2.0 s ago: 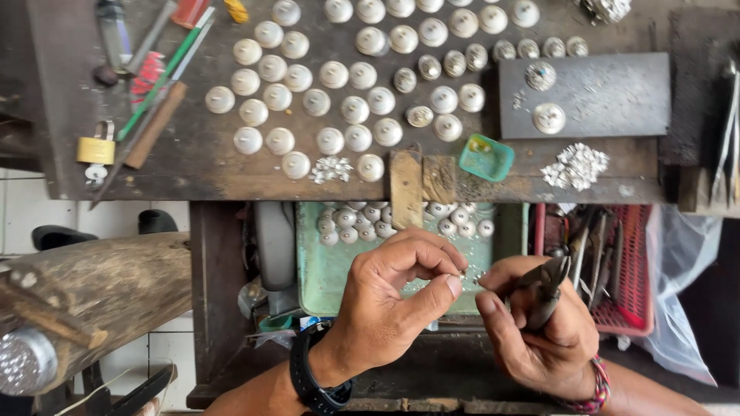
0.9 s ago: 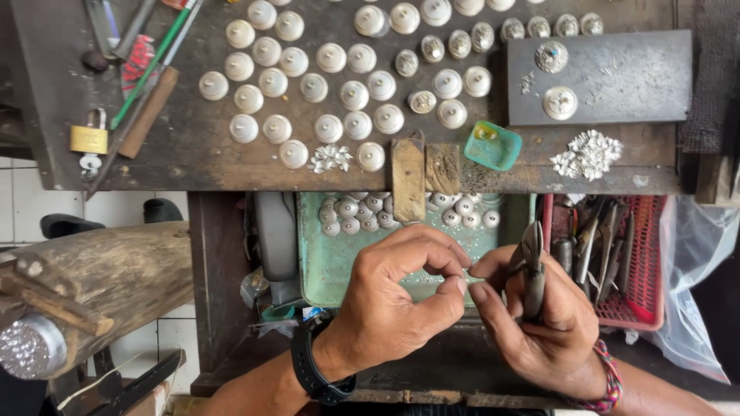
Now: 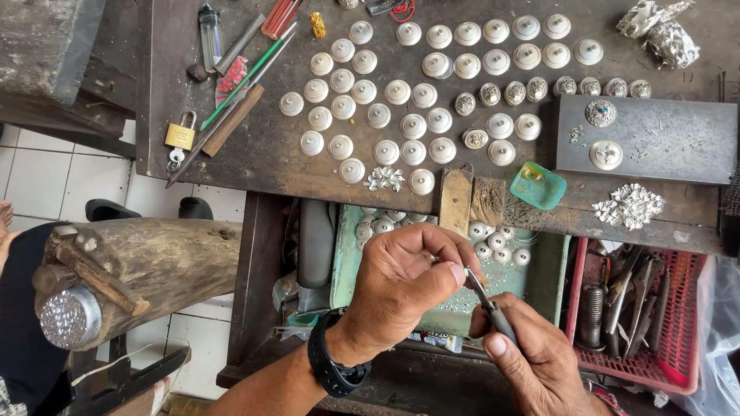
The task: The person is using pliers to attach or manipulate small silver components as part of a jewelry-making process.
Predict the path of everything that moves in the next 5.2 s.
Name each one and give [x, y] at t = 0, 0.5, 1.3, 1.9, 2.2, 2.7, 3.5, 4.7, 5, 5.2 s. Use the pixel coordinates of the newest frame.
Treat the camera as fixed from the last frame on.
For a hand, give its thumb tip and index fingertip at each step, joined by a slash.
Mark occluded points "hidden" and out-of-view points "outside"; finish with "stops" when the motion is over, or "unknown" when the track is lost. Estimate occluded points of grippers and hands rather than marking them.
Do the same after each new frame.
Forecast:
small metal cutting pliers: [494, 312] [496, 311] [562, 338] [707, 244] [732, 223] [673, 260] hidden [578, 333] [575, 341] [570, 339]
tiny silver component: [466, 272] [465, 270] [521, 319] hidden hidden hidden hidden hidden hidden hidden
left hand: [461, 270]/[456, 275] [461, 269]/[457, 275] [508, 313]/[506, 318] [510, 304]/[505, 292] [521, 308]/[517, 308] [464, 254]/[470, 255] [357, 186]/[369, 171] [507, 294]/[501, 279] [513, 301]/[507, 286] [513, 299]/[506, 284]
right hand: [495, 339]/[476, 338] [495, 334]/[485, 339] [544, 338]/[576, 352] [658, 234]/[665, 234] [684, 215]/[685, 227] [613, 239]/[632, 283] [587, 254]/[601, 274] [519, 323]/[578, 337] [524, 323]/[574, 345] [524, 319]/[582, 346]

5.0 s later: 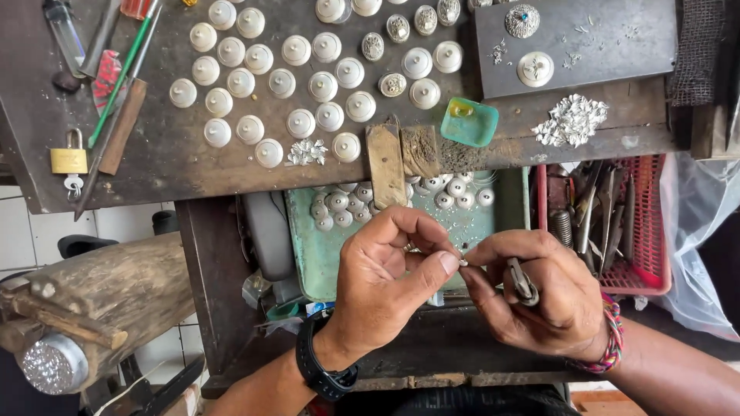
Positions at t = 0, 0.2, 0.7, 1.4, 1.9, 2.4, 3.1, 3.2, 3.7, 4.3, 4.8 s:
small metal cutting pliers: [521, 283] [517, 283] [512, 280] [434, 266] [435, 266] [438, 268] [511, 268] [504, 275] [529, 250] [507, 261] [435, 263]
tiny silver component: [462, 262] [461, 259] [453, 260] [380, 233] [382, 233] [385, 232] [439, 255] [438, 260] [437, 253] [427, 256] [373, 234]
left hand: [451, 257]/[443, 242] [450, 255]/[442, 240] [444, 260]/[447, 261] [374, 235]/[371, 242] [378, 233]/[371, 245] [382, 232]/[376, 245] [429, 259]/[429, 267] [431, 259]/[436, 266] [433, 257]/[431, 249] [418, 252]/[422, 257] [365, 229]/[367, 239]
right hand: [470, 275]/[521, 287] [470, 271]/[528, 288] [463, 273]/[514, 282] [438, 294]/[420, 291] [439, 295]/[420, 288] [438, 295]/[435, 296] [455, 266]/[493, 273] [452, 269]/[485, 260] [463, 257]/[504, 283] [455, 281]/[487, 293] [436, 291]/[419, 287]

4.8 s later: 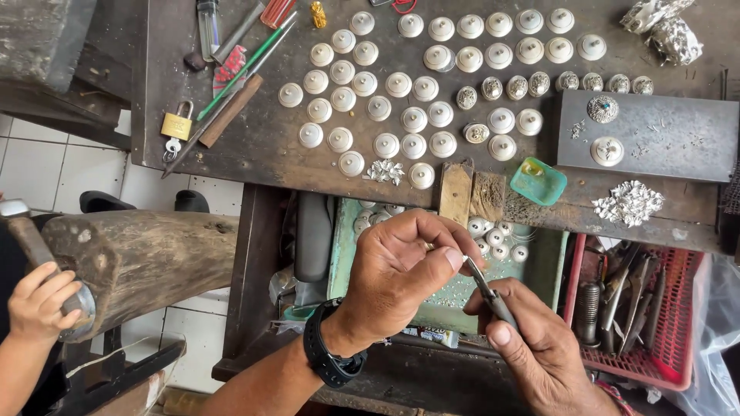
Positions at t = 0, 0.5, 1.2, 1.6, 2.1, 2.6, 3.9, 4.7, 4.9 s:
small metal cutting pliers: [494, 300] [495, 303] [515, 308] [589, 341] [581, 326] [495, 308] [522, 311] [578, 321] [576, 336]
tiny silver component: [465, 258] [466, 261] [472, 269] [520, 313] [516, 307] [471, 263] [479, 267] [522, 307] [515, 305]
left hand: [458, 251]/[457, 261] [460, 254]/[456, 263] [468, 265]/[467, 272] [513, 307]/[510, 312] [505, 306]/[505, 308] [468, 265]/[462, 273] [477, 271]/[477, 277] [518, 304]/[517, 304] [508, 302]/[509, 306]
right hand: [495, 326]/[469, 319] [496, 328]/[475, 325] [504, 329]/[502, 329] [523, 322]/[565, 341] [523, 318]/[559, 337] [497, 334]/[469, 327] [509, 332]/[506, 331] [531, 315]/[562, 319] [520, 319]/[561, 321]

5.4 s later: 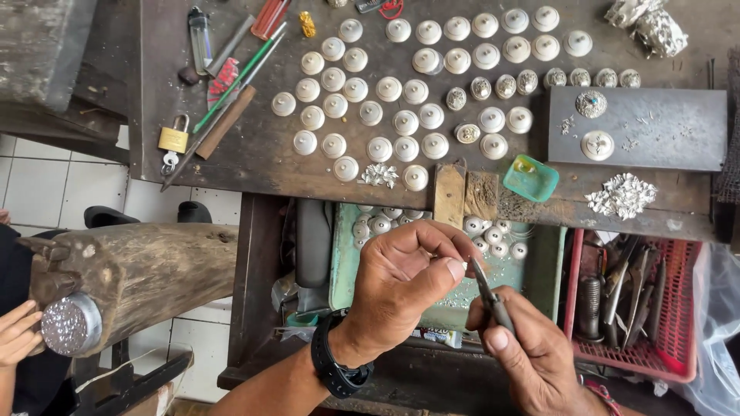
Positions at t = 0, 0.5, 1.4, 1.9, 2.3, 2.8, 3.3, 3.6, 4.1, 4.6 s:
small metal cutting pliers: [495, 305] [488, 307] [554, 303] [577, 315] [576, 314] [501, 308] [487, 307] [488, 307] [490, 308] [547, 311]
tiny silver component: [465, 265] [461, 264] [482, 290] [504, 309] [506, 308] [458, 275] [452, 269] [453, 269] [454, 269] [472, 281]
left hand: [460, 265]/[458, 269] [457, 263]/[452, 271] [476, 285]/[476, 295] [499, 304]/[498, 312] [501, 306]/[499, 309] [456, 277]/[450, 282] [448, 273]/[442, 274] [447, 273]/[442, 274] [449, 273]/[446, 276] [469, 281]/[468, 290]
right hand: [496, 334]/[482, 339] [490, 334]/[470, 331] [506, 320]/[536, 342] [510, 316]/[553, 343] [512, 315]/[553, 343] [502, 333]/[483, 333] [491, 330]/[472, 337] [489, 330]/[474, 336] [489, 331]/[480, 332] [510, 325]/[522, 322]

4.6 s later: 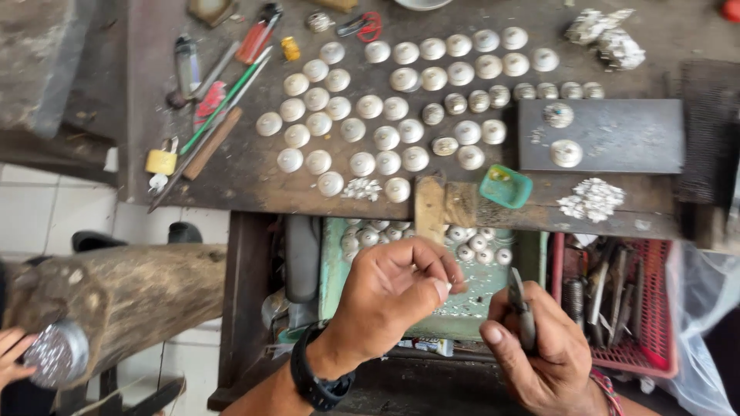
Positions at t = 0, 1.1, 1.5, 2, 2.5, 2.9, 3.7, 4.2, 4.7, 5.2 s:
small metal cutting pliers: [523, 312] [687, 205] [672, 239] [613, 261] [613, 262] [610, 251] [556, 272] [551, 253] [555, 275] [473, 311]
tiny silver component: hidden hidden hidden hidden hidden hidden hidden [509, 300] [495, 300] [440, 273]
left hand: [446, 286]/[445, 294] [491, 287]/[491, 282] [488, 279]/[487, 278] [350, 200]/[361, 186] [357, 213]/[371, 196] [370, 224]/[375, 209] [462, 266]/[465, 269] [501, 299]/[508, 298] [490, 299]/[488, 300] [436, 277]/[433, 279]
right hand: [489, 327]/[501, 324] [645, 200]/[648, 215] [620, 217]/[627, 250] [561, 237]/[577, 241] [559, 240]/[574, 244] [558, 242]/[568, 254] [507, 294]/[521, 297] [509, 304]/[558, 314] [504, 307]/[553, 328] [478, 337]/[455, 336]

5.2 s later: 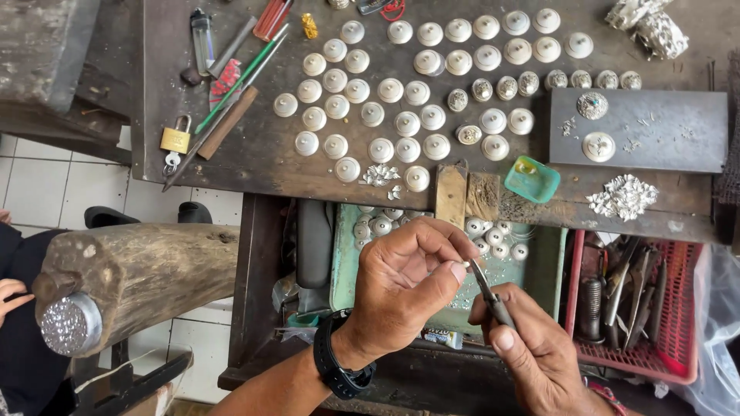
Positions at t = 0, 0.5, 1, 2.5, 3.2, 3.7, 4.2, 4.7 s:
small metal cutting pliers: [495, 305] [488, 305] [488, 305] [560, 325] [490, 304] [491, 303] [492, 305] [576, 323]
tiny silver component: [466, 265] [458, 262] [460, 263] [506, 304] [459, 263] [456, 264] [457, 265] [516, 308]
left hand: [461, 268]/[458, 270] [456, 265]/[445, 271] [459, 264]/[448, 271] [499, 302]/[502, 307] [457, 264]/[448, 271] [452, 265]/[447, 273] [453, 265]/[446, 272] [511, 308]/[507, 309]
right hand: [501, 332]/[473, 328] [491, 330]/[471, 333] [491, 330]/[475, 334] [511, 311]/[552, 336] [489, 326]/[466, 326] [488, 327]/[470, 326] [489, 325]/[501, 342] [520, 319]/[560, 330]

